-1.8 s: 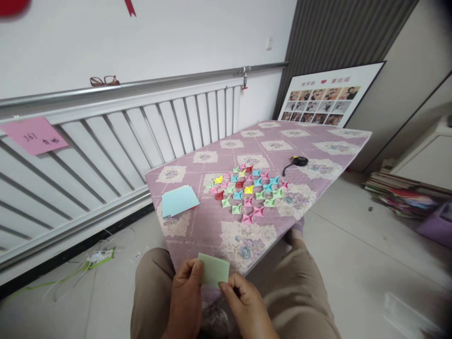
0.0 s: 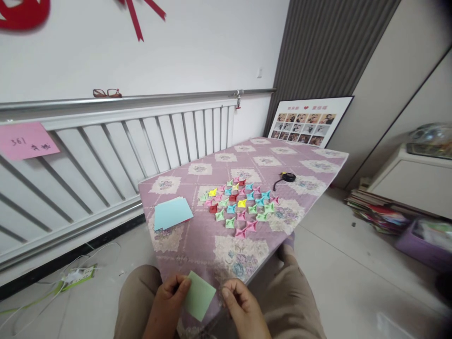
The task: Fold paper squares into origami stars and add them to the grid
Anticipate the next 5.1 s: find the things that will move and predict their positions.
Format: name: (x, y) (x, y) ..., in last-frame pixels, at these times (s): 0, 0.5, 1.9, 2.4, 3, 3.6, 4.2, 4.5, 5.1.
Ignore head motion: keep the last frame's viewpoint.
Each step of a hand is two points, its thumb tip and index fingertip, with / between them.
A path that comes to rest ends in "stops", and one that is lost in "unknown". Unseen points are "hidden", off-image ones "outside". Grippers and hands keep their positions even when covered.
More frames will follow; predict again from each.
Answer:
light green paper sheet: (198, 296) (206, 302) (215, 277) (214, 282) (212, 280) (213, 295) (217, 267) (216, 261) (214, 254)
left hand: (195, 280)/(192, 290) (201, 282)/(196, 294) (214, 290)/(215, 301) (215, 296)/(213, 301) (212, 292)/(210, 300) (207, 286)/(211, 289) (207, 271)/(207, 254) (208, 262)/(211, 247) (195, 257)/(199, 247)
right hand: (221, 288)/(221, 295) (220, 292)/(221, 305) (225, 285)/(224, 299) (225, 284)/(223, 289) (225, 283)/(222, 290) (214, 292)/(214, 288) (226, 264)/(236, 242) (230, 260)/(226, 246) (218, 270)/(211, 268)

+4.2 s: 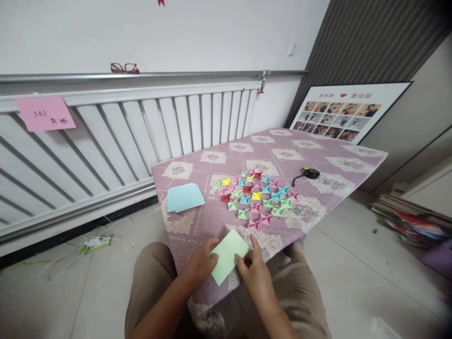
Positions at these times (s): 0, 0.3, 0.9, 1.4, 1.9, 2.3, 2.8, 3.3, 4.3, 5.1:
light green paper sheet: (229, 255) (227, 249) (226, 243) (227, 240) (226, 239) (226, 239) (225, 240) (225, 239) (230, 238) (229, 241)
left hand: (218, 258)/(219, 241) (220, 250)/(223, 236) (207, 243)/(211, 234) (206, 251)/(211, 251) (207, 244)/(207, 249) (207, 244)/(205, 247) (207, 243)/(205, 247) (207, 243)/(204, 247) (218, 251)/(222, 245) (200, 257)/(207, 249)
right hand: (239, 254)/(250, 234) (242, 251)/(239, 237) (229, 258)/(223, 255) (228, 255)/(224, 256) (227, 249)/(229, 257) (226, 247)/(229, 255) (226, 247)/(229, 254) (226, 245)/(229, 253) (226, 260)/(219, 251) unknown

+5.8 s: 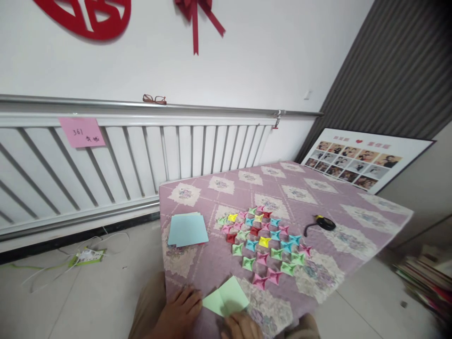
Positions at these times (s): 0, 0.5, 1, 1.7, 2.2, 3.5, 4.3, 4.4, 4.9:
light green paper sheet: (228, 298) (226, 299) (228, 294) (224, 309) stops
left hand: (194, 314)/(203, 304) (181, 313)/(199, 304) (178, 323)/(193, 308) outside/(215, 315) (218, 327)/(222, 318) (210, 300)/(208, 303) stops

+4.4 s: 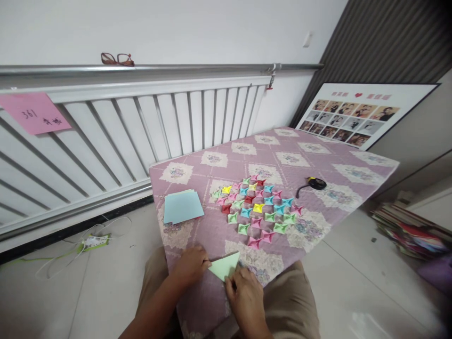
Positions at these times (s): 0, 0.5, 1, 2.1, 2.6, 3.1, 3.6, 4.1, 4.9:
left hand: (209, 263)/(207, 266) (210, 265)/(206, 265) (210, 265)/(206, 264) (219, 277)/(227, 275) (209, 273)/(219, 271) (223, 300)/(227, 282) (205, 288)/(212, 270) (214, 289)/(224, 275) (216, 289)/(224, 275)
right hand: (230, 277)/(231, 283) (230, 278)/(231, 283) (231, 277)/(231, 284) (234, 287)/(229, 279) (230, 301)/(225, 284) (231, 300)/(225, 283) (233, 302)/(227, 284) (235, 294)/(233, 281) (234, 272)/(223, 251)

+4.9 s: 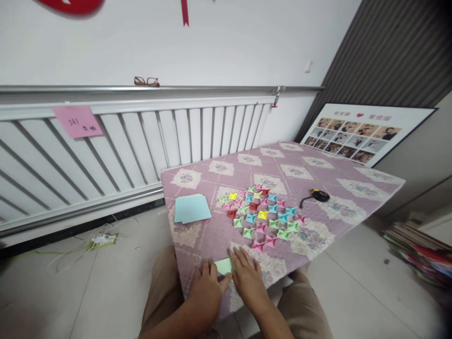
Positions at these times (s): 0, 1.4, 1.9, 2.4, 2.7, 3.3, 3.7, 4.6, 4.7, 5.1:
light green paper sheet: (225, 266) (219, 260) (222, 258) (225, 256) (223, 219) (225, 220) stops
right hand: (239, 272)/(229, 251) (217, 241)/(214, 234) unknown

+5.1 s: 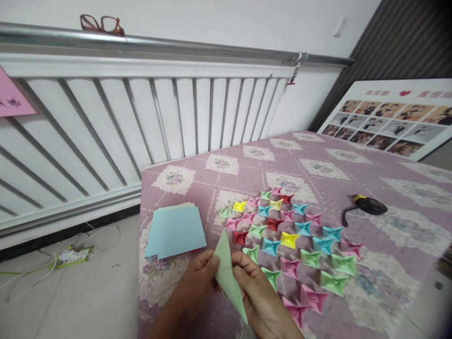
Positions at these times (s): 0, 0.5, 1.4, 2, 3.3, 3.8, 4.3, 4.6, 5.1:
light green paper sheet: (227, 273) (229, 273) (227, 272) (229, 268) (226, 274) (226, 276) (223, 278) (226, 282) (237, 284)
left hand: (219, 256)/(222, 270) (219, 257)/(224, 267) (221, 253)/(222, 252) (218, 265)/(226, 265) (214, 266)/(225, 265) (213, 263)/(223, 261) (209, 261)/(221, 256) (215, 263)/(225, 263) (233, 315)/(236, 257)
right hand: (235, 269)/(231, 263) (233, 260)/(232, 262) (228, 266)/(226, 272) (229, 270)/(225, 272) (232, 278)/(220, 262) (233, 277)/(220, 261) (236, 278)/(223, 283) (230, 278)/(228, 291) (235, 281)/(240, 298)

